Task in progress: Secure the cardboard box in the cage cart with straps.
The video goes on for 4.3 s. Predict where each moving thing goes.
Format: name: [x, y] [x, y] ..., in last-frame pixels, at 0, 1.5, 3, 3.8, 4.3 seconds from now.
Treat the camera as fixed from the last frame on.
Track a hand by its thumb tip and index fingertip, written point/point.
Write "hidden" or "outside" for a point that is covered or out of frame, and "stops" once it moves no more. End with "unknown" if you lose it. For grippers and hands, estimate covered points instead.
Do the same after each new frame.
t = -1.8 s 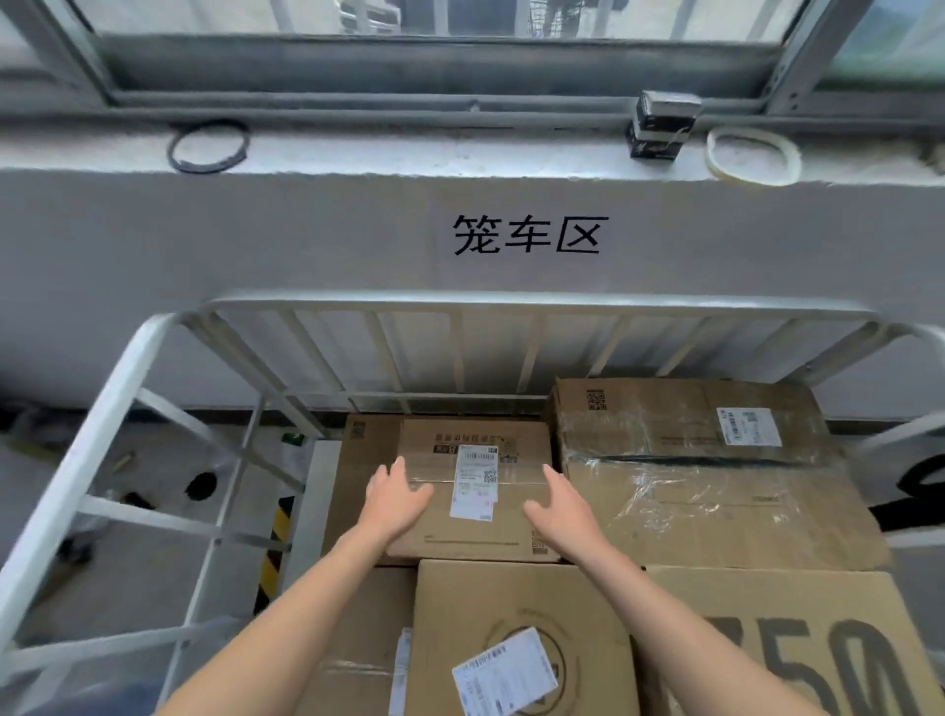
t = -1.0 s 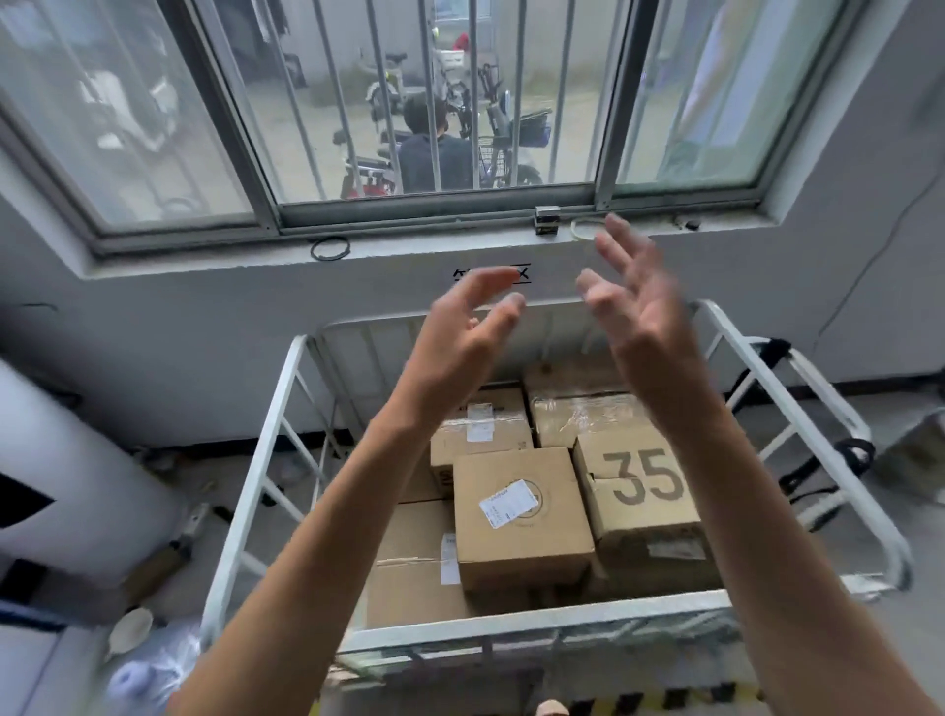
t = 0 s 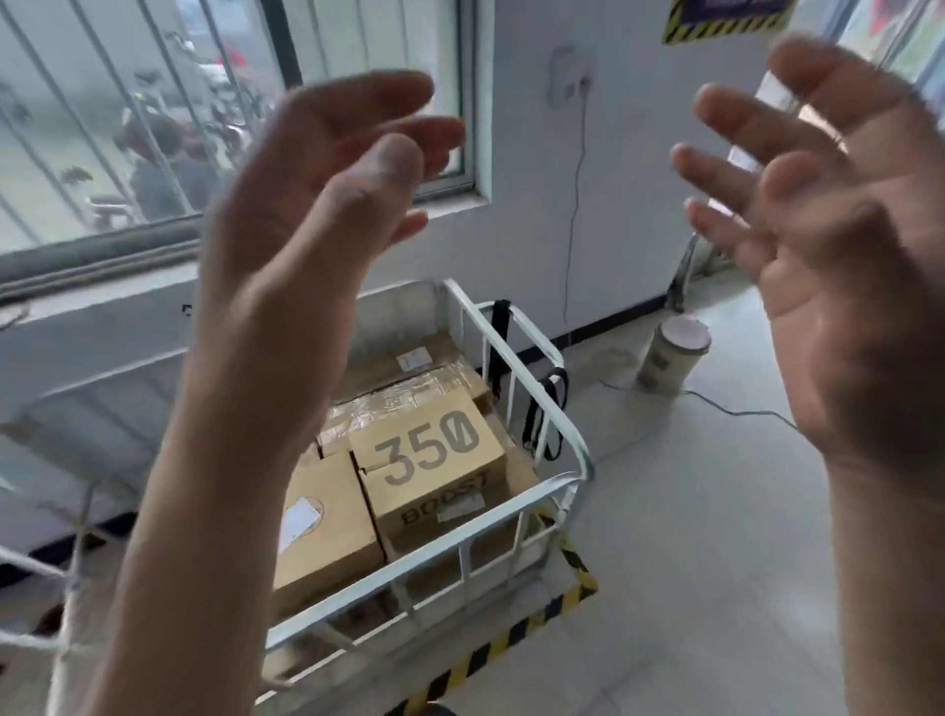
black strap with metal hooks: [501, 332] [501, 332] [492, 252] [473, 222] [493, 307]

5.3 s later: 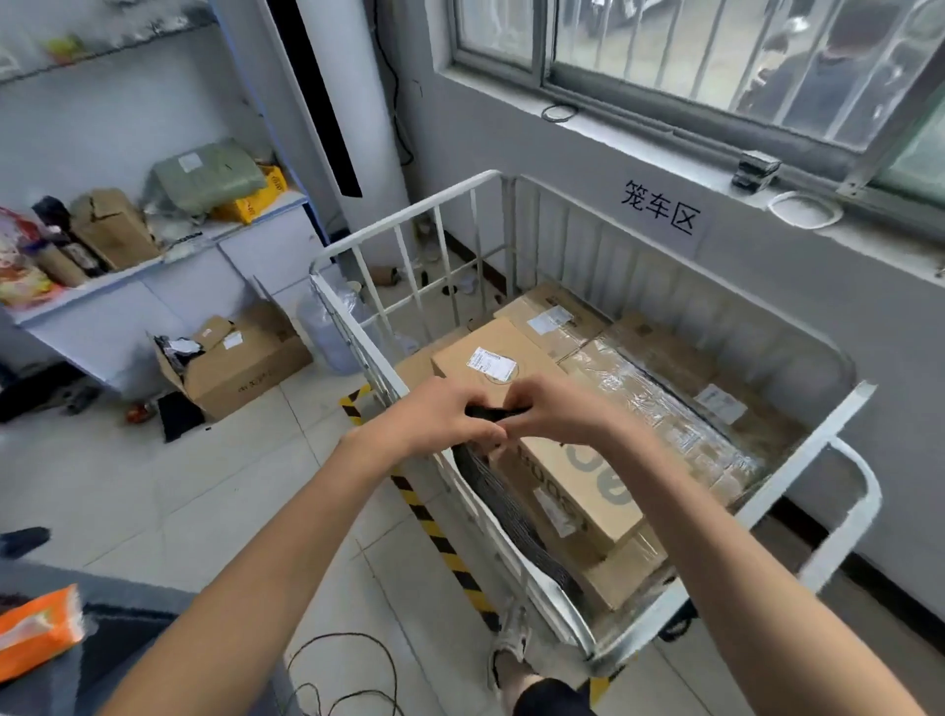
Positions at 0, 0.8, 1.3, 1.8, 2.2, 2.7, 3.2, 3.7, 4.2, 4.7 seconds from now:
black strap with metal hooks: [495, 487] [502, 320] [500, 355] [528, 412] [553, 440] [548, 451] [508, 414] [431, 312] [376, 264] [394, 254]
left hand: [508, 434]/[493, 426] [542, 294]/[538, 307] [540, 337]/[533, 342] [547, 367]/[543, 374] [572, 392]/[566, 398] [574, 407]/[566, 411] [536, 334]/[532, 342] [395, 201]/[394, 206] [328, 187]/[331, 187] [340, 196]/[340, 200]
right hand: [491, 434]/[511, 428] [551, 291]/[549, 297] [564, 366]/[567, 367] [610, 466]/[611, 461] [647, 526]/[647, 526] [624, 552]/[625, 545] [558, 463]/[556, 450] [437, 318]/[442, 320] [381, 268]/[381, 269] [395, 255]/[402, 285]

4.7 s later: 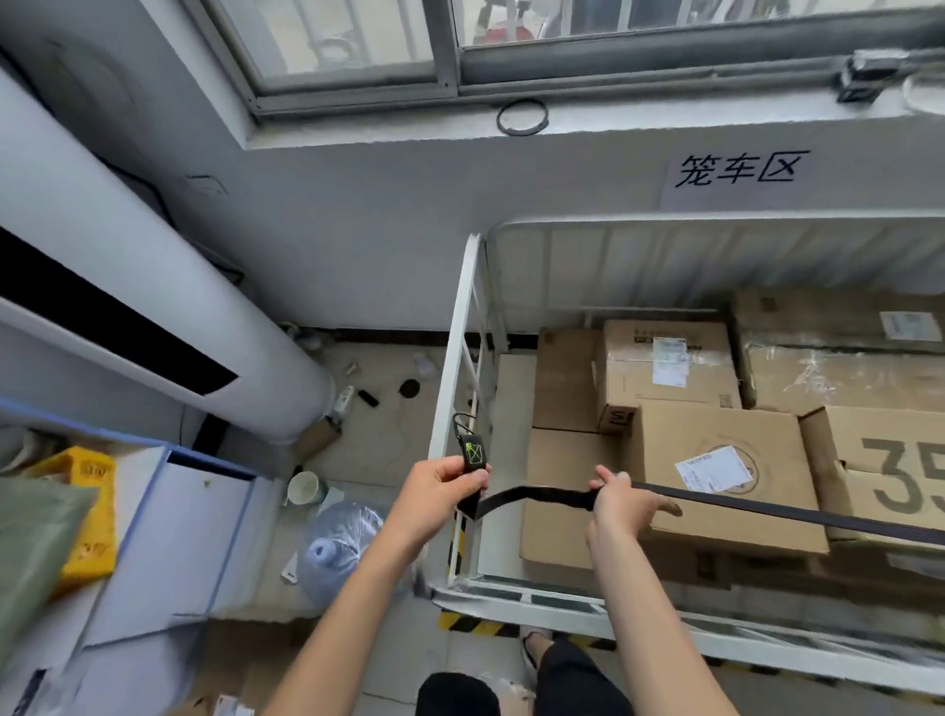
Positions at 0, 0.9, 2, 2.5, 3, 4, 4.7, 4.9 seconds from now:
black strap with metal hooks: [672, 493] [650, 444] [545, 451] [535, 438] [552, 397] [627, 458] [829, 513] [924, 563]
left hand: [483, 476]/[489, 483] [531, 444]/[544, 449] [388, 432]/[410, 444] [396, 423]/[421, 438] [356, 304]/[356, 290] [692, 525]/[719, 522] [833, 614]/[877, 611] [872, 647]/[918, 644]
right hand: [625, 480]/[677, 513] [534, 438]/[525, 435] [465, 475]/[457, 476] [461, 461]/[454, 459] [521, 430]/[507, 422] [641, 481]/[626, 467] [744, 561]/[728, 579] [814, 618]/[836, 631]

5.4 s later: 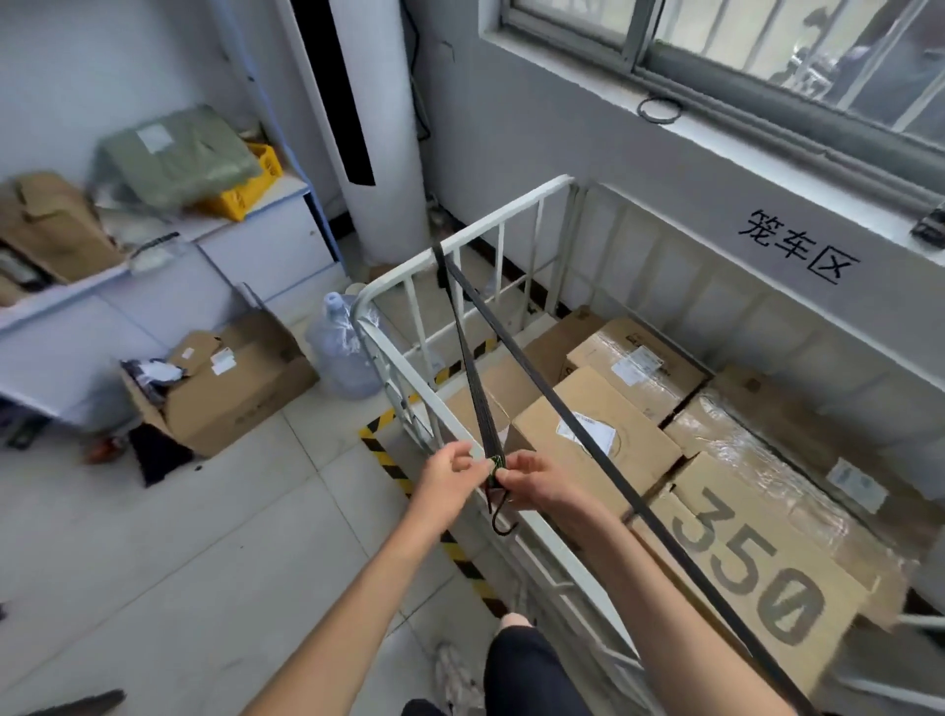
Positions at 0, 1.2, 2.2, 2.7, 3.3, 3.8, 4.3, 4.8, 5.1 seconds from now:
black strap with metal hooks: [549, 393] [560, 432] [560, 435] [574, 434] stops
left hand: [489, 460]/[476, 445] [574, 513]/[566, 512] [569, 530]/[565, 525] [593, 504]/[583, 486] [760, 628]/[753, 591] outside outside outside outside
right hand: [494, 474]/[495, 478] [579, 515]/[590, 514] [575, 551]/[587, 548] [583, 535]/[576, 538] [800, 667]/[809, 627] outside outside outside outside

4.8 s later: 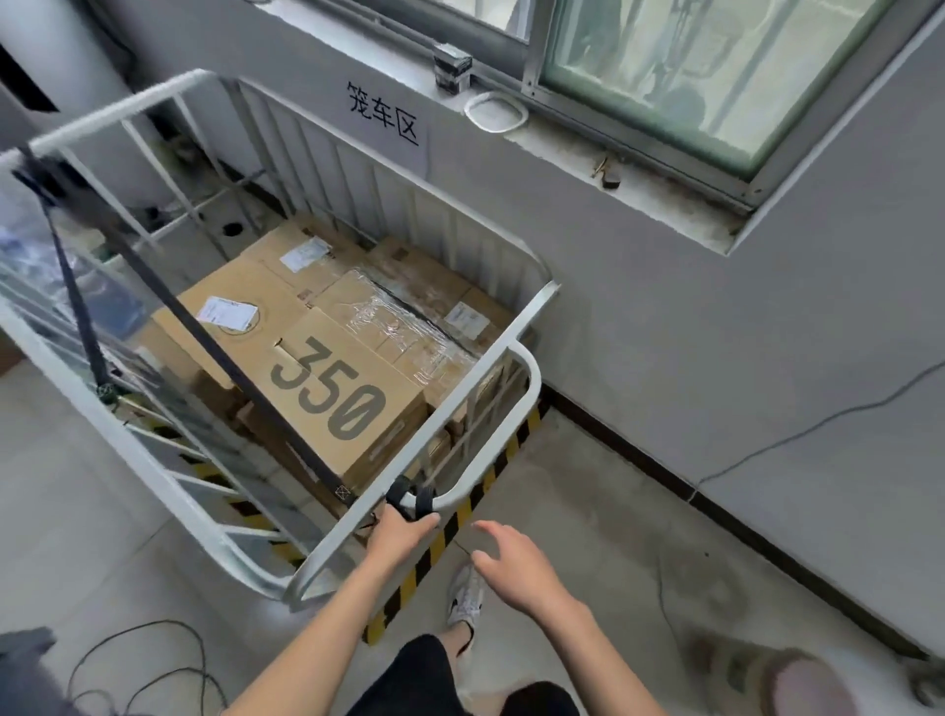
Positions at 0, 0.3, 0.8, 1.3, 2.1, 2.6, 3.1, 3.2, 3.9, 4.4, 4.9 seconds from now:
black strap with metal hooks: [409, 499] [407, 504] [450, 558] [474, 556] [509, 563] [493, 615] [470, 571] [456, 560] [300, 555] [145, 483] [213, 442]
left hand: [438, 517]/[401, 505] [435, 517]/[410, 510] [473, 530]/[460, 537] [525, 546]/[516, 544] [476, 551]/[492, 558] [487, 568]/[493, 575] [466, 495]/[459, 493] [452, 477]/[447, 477] [238, 467]/[254, 482] outside [184, 258]/[208, 266]
right hand: [476, 549]/[475, 517] [491, 538]/[482, 510] [537, 545]/[514, 522] [558, 531]/[538, 539] [531, 576]/[533, 606] [540, 707]/[534, 700] [491, 612]/[482, 613] [478, 560]/[466, 569] [238, 380]/[215, 392] [86, 336]/[66, 329] [331, 322]/[322, 311]

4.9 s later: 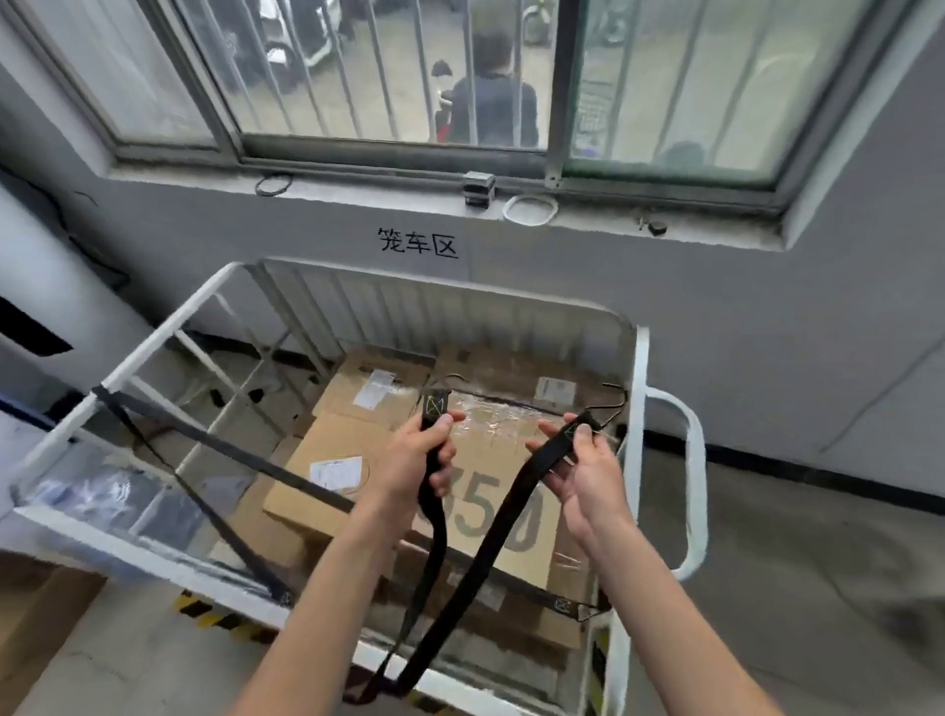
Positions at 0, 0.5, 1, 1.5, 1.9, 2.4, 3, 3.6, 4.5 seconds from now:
black strap with metal hooks: [458, 605] [517, 510] [540, 524] [495, 484] [378, 474] [115, 462] [55, 372] [20, 341] [206, 330]
left hand: [451, 423]/[463, 422] [515, 417]/[523, 423] [539, 437]/[547, 441] [491, 397]/[500, 401] [347, 368]/[360, 370] outside/[3, 342] outside [70, 284]/[81, 274] [48, 336]/[68, 339]
right hand: [582, 428]/[564, 423] [577, 457]/[563, 453] [604, 455]/[593, 449] [532, 441]/[526, 434] [409, 452]/[417, 455] [183, 459]/[182, 450] [83, 377]/[79, 363] [40, 276]/[44, 275] [188, 326]/[189, 325]

